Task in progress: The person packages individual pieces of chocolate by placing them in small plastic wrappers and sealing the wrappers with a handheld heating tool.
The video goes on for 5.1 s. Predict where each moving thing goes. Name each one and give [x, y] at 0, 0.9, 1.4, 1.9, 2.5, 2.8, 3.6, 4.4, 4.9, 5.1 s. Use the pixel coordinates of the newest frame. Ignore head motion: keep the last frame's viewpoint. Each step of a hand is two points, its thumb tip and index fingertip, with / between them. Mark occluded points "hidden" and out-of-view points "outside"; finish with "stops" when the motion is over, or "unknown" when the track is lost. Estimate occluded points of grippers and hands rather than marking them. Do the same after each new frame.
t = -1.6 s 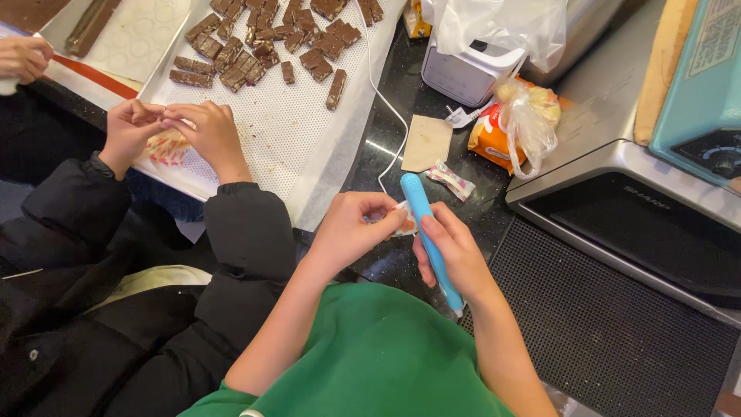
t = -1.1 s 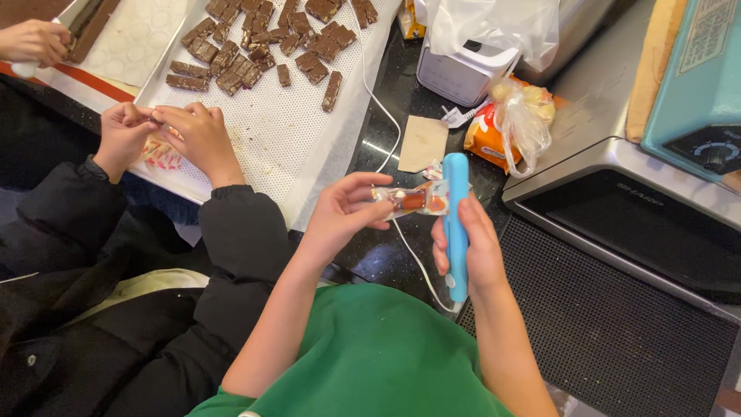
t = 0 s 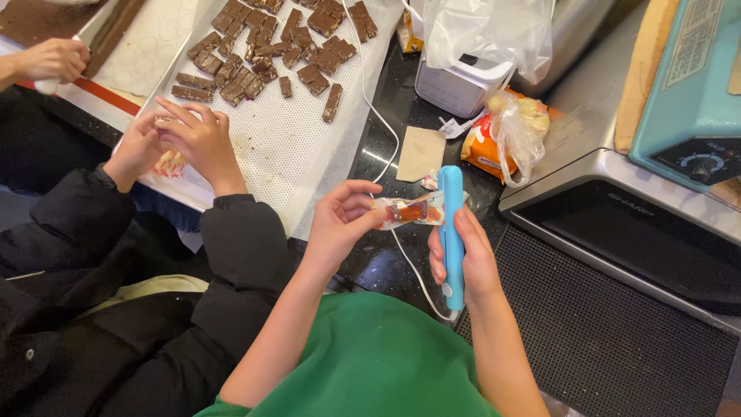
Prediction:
blue handheld heat sealer: [452, 237] [447, 240] [439, 240] [452, 246] [444, 256] [428, 271] [435, 269] [481, 213] [450, 188] [457, 182]
chocolate in patterned wrapper: [410, 212] [392, 211] [392, 216] [381, 213] [381, 218] [409, 208] [447, 222] stops
left hand: [384, 213]/[378, 191] [394, 215]/[387, 189] [398, 221]/[392, 191] [385, 217]/[376, 181] [385, 211]/[375, 180] [414, 243]/[393, 187] [404, 223]/[414, 221] [394, 207]/[412, 200] [431, 198]/[435, 173] [405, 199]/[408, 172]
right hand: [459, 214]/[438, 203] [455, 220]/[424, 235] [439, 218]/[421, 222] [462, 226]/[431, 228] [454, 234]/[424, 239] [432, 249]/[416, 256] [441, 246]/[421, 246] [505, 193]/[465, 187] [471, 169]/[431, 166] [481, 163]/[437, 157]

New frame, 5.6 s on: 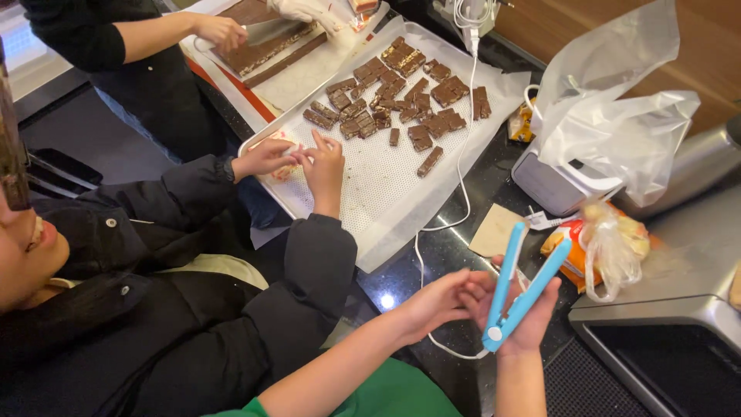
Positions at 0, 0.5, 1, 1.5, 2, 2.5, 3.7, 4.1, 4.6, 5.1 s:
blue handheld heat sealer: [519, 288] [562, 327] [532, 336] [538, 341] [563, 325] [529, 323] [570, 339] [567, 337] [533, 318] [525, 313]
chocolate in patterned wrapper: [296, 153] [296, 153] [296, 153] [432, 266] [424, 259] [491, 286] [513, 313] [480, 282] [488, 297] [468, 308]
left hand: [469, 271]/[495, 280] [440, 278]/[441, 257] [408, 244]/[426, 225] [412, 269]/[431, 250] [424, 260]/[423, 259] [488, 281]/[500, 285] [483, 306]/[493, 286] [464, 277]/[462, 253] [460, 306]/[480, 273] [469, 299]/[468, 299]
right hand: [556, 282]/[494, 259] [601, 328]/[538, 293] [563, 327]/[510, 300] [568, 336]/[523, 308] [571, 334]/[566, 294] [532, 326]/[522, 293] [518, 313]/[550, 303] [516, 319]/[546, 303] [489, 304]/[520, 286] [476, 301]/[509, 285]

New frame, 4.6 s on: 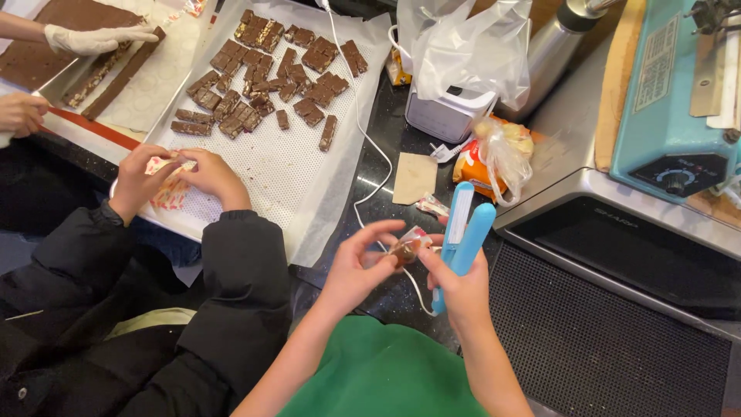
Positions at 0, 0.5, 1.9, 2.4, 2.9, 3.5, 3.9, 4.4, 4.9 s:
blue handheld heat sealer: [460, 246] [452, 244] [442, 263] [444, 259] [448, 259] [434, 263] [440, 262] [446, 262] [450, 264]
chocolate in patterned wrapper: [405, 249] [394, 269] [398, 244] [403, 246] [407, 244] [394, 250] [403, 247] [408, 247] [387, 233]
left hand: [396, 262]/[403, 224] [401, 253]/[400, 253] [380, 250]/[373, 223] [383, 249]/[377, 227] [379, 249]/[373, 228] [392, 255]/[390, 240] [391, 248]/[392, 230] [396, 255]/[393, 242] [380, 246]/[372, 235]
right hand: [419, 250]/[440, 221] [408, 252]/[432, 224] [449, 235]/[429, 245] [452, 234]/[434, 247] [460, 229]/[437, 247] [441, 232]/[424, 254] [449, 233]/[432, 249] [455, 234]/[438, 251] [468, 238]/[427, 249]

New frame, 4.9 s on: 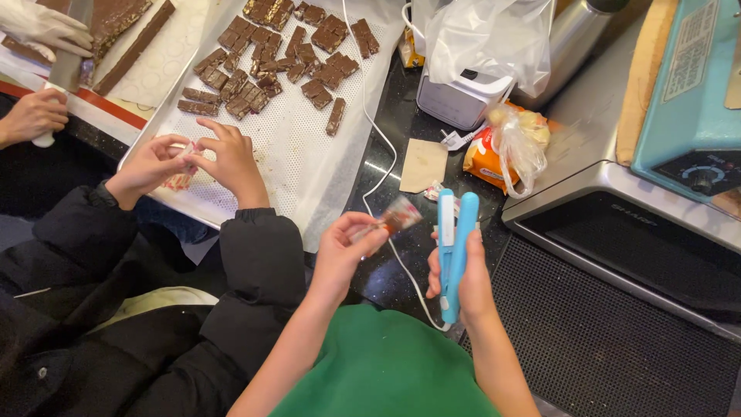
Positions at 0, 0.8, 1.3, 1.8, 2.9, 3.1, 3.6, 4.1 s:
blue handheld heat sealer: [455, 255] [453, 272] [458, 273] [466, 278] [459, 243] [458, 245] [449, 249] [474, 225]
chocolate in patterned wrapper: [391, 221] [362, 238] [376, 237] [456, 194] stops
chocolate in patterned wrapper: [188, 152] [188, 152] [188, 152] [428, 189] [414, 223] [403, 224] [382, 223] [397, 246]
left hand: [384, 234]/[376, 223] [375, 241]/[359, 188] [388, 243]/[381, 214] [429, 214]/[424, 185] [418, 214]/[424, 222] [409, 209]/[409, 218] [398, 206]/[404, 211] [413, 240]/[412, 253]
right hand: [476, 230]/[433, 239] [468, 243]/[434, 254] [474, 246]/[438, 255] [483, 254]/[448, 260] [416, 245]/[443, 223] [415, 249]/[441, 227] [413, 250]/[431, 228] [432, 231]/[455, 207]

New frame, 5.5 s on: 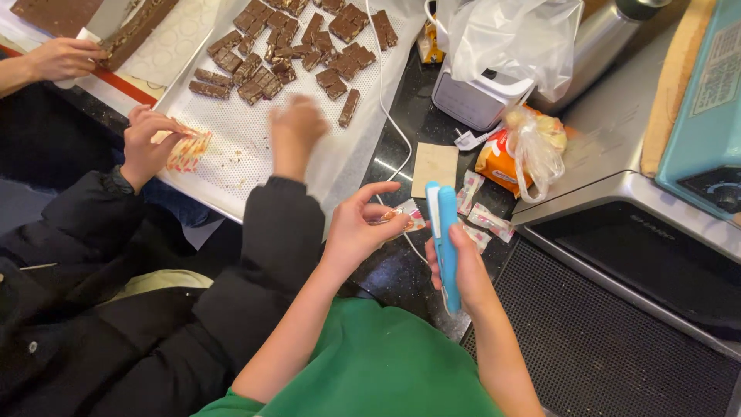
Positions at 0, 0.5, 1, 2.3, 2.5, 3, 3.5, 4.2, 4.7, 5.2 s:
blue handheld heat sealer: [445, 246] [438, 250] [439, 251] [461, 239] [462, 239] [466, 240] [455, 241] [454, 242] [457, 244] [445, 248]
chocolate in patterned wrapper: [403, 217] [402, 228] [404, 230] [429, 229] [430, 230] [428, 223] [429, 225] [421, 225] [410, 217] [407, 217]
left hand: [406, 222]/[399, 190] [414, 234]/[405, 193] [413, 234]/[404, 195] [407, 231]/[405, 199] [406, 229]/[405, 200] [405, 226]/[404, 204] [405, 227]/[403, 203] [408, 233]/[407, 207] [403, 221]/[399, 199] [400, 220]/[395, 197]
right hand: [451, 223]/[425, 225] [437, 227]/[420, 238] [437, 224]/[422, 237] [470, 214]/[453, 222] [472, 213]/[449, 223] [480, 216]/[451, 227] [464, 217]/[444, 227] [458, 217]/[440, 224] [479, 212]/[438, 250] [451, 222]/[429, 229]

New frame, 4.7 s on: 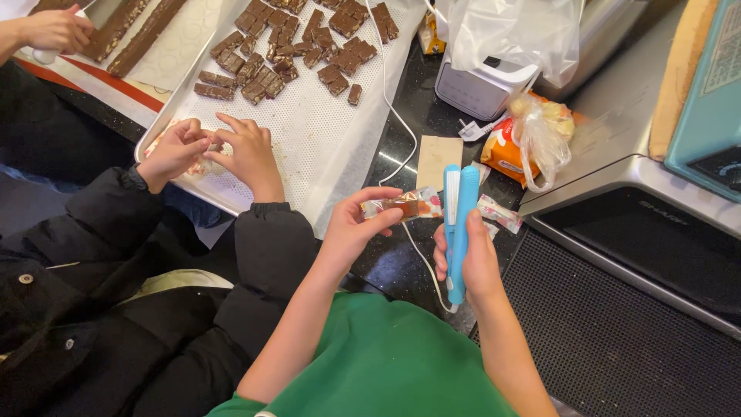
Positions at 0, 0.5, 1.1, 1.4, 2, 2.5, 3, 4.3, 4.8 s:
blue handheld heat sealer: [459, 234] [447, 238] [445, 241] [470, 246] [462, 248] [458, 230] [470, 232] [460, 242] [453, 249]
chocolate in patterned wrapper: [402, 207] [399, 207] [399, 208] [404, 214] [466, 178] stops
chocolate in patterned wrapper: [210, 141] [210, 141] [210, 141] [210, 141] [400, 154] [455, 215] [483, 219] [441, 215] [451, 218]
left hand: [403, 213]/[399, 191] [401, 212]/[395, 190] [405, 215]/[398, 192] [407, 220]/[404, 205] [383, 170]/[383, 156] [414, 193]/[422, 173] [439, 192]/[446, 192] [422, 201]/[412, 219] [429, 230]/[420, 235]
right hand: [479, 202]/[439, 241] [452, 212]/[431, 221] [446, 216]/[430, 225] [485, 223]/[451, 224] [475, 226]/[446, 226] [428, 234]/[439, 212] [435, 233]/[454, 212] [465, 226]/[442, 220] [454, 226]/[436, 236]

